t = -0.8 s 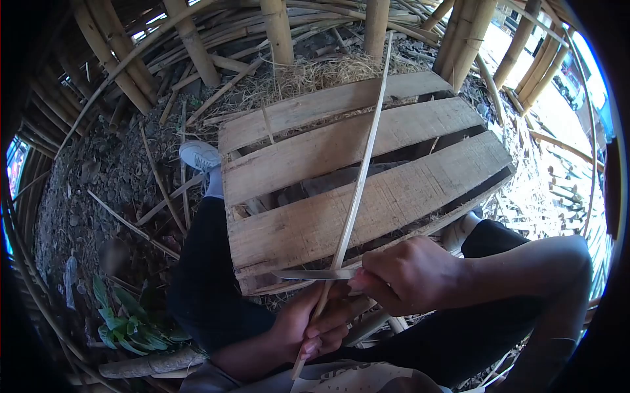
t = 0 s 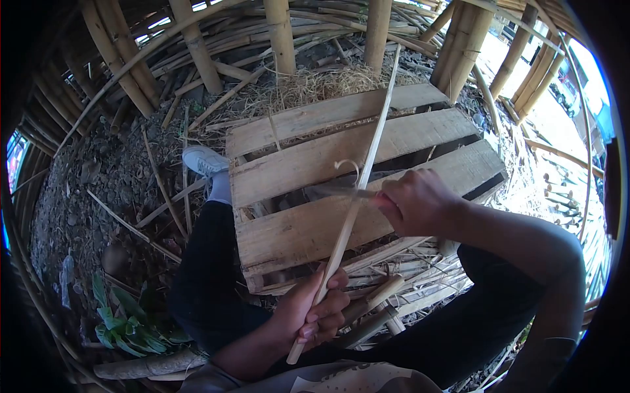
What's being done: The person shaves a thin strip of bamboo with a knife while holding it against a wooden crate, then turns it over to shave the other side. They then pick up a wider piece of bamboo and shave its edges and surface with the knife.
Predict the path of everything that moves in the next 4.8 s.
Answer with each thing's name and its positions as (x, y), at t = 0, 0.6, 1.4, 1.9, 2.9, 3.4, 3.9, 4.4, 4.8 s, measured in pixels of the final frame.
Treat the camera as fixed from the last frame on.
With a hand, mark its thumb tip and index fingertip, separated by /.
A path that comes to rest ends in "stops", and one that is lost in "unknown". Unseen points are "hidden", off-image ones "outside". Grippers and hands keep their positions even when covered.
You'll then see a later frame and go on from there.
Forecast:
long pale bamboo strip: (354, 206) (357, 206) (364, 203) (361, 196) (363, 197) (365, 193) (365, 201) stops
knife with pink handle: (366, 195) (373, 176) (401, 134) (363, 191) (339, 244) (341, 249) (384, 160) (372, 173) (374, 168)
left hand: (319, 260)/(332, 286) (322, 271)/(334, 295) (322, 278)/(332, 306) (320, 272)/(322, 295) (319, 270)/(326, 296) (321, 266)/(324, 287) (322, 277)/(325, 302) (321, 274)/(321, 296) (321, 274)/(321, 298)
right hand: (372, 212)/(392, 212) (379, 182)/(400, 191) (404, 137)/(422, 149) (377, 191)/(398, 199) (353, 251)/(375, 248) (349, 247)/(355, 243) (387, 163)/(408, 172) (375, 181)/(389, 180) (382, 174)/(393, 175)

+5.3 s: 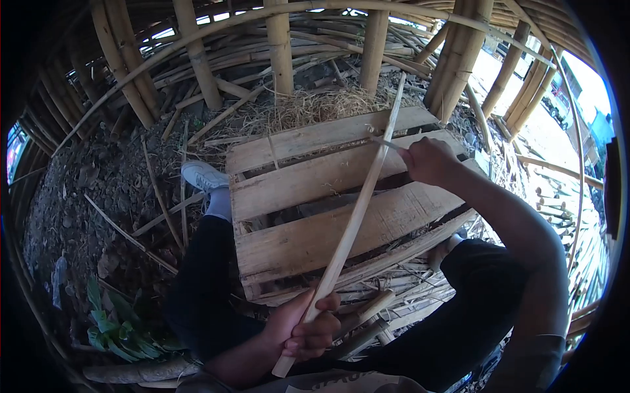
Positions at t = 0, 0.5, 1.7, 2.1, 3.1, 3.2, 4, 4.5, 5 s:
long pale bamboo strip: (355, 218) (354, 216) (304, 185) (317, 196) (287, 174) (289, 176) (467, 165) (581, 265) (560, 284)
knife with pink handle: (398, 148) (393, 170) (418, 147) (367, 195) (437, 110) (425, 128) (441, 160) stops
left hand: (316, 285)/(317, 309) (312, 284)/(313, 306) (262, 281)/(275, 305) (276, 274)/(287, 297) (254, 269)/(268, 285) (255, 268)/(268, 286) (394, 258)/(406, 288) (570, 264)/(570, 286) (550, 289)/(547, 306)
right hand: (402, 153)/(419, 164) (395, 178)/(411, 181) (423, 173)/(422, 163) (398, 201)/(381, 179) (438, 138)/(437, 114) (436, 147)/(425, 125) (496, 315)/(497, 314) (463, 317)/(473, 324) (468, 318)/(471, 328)

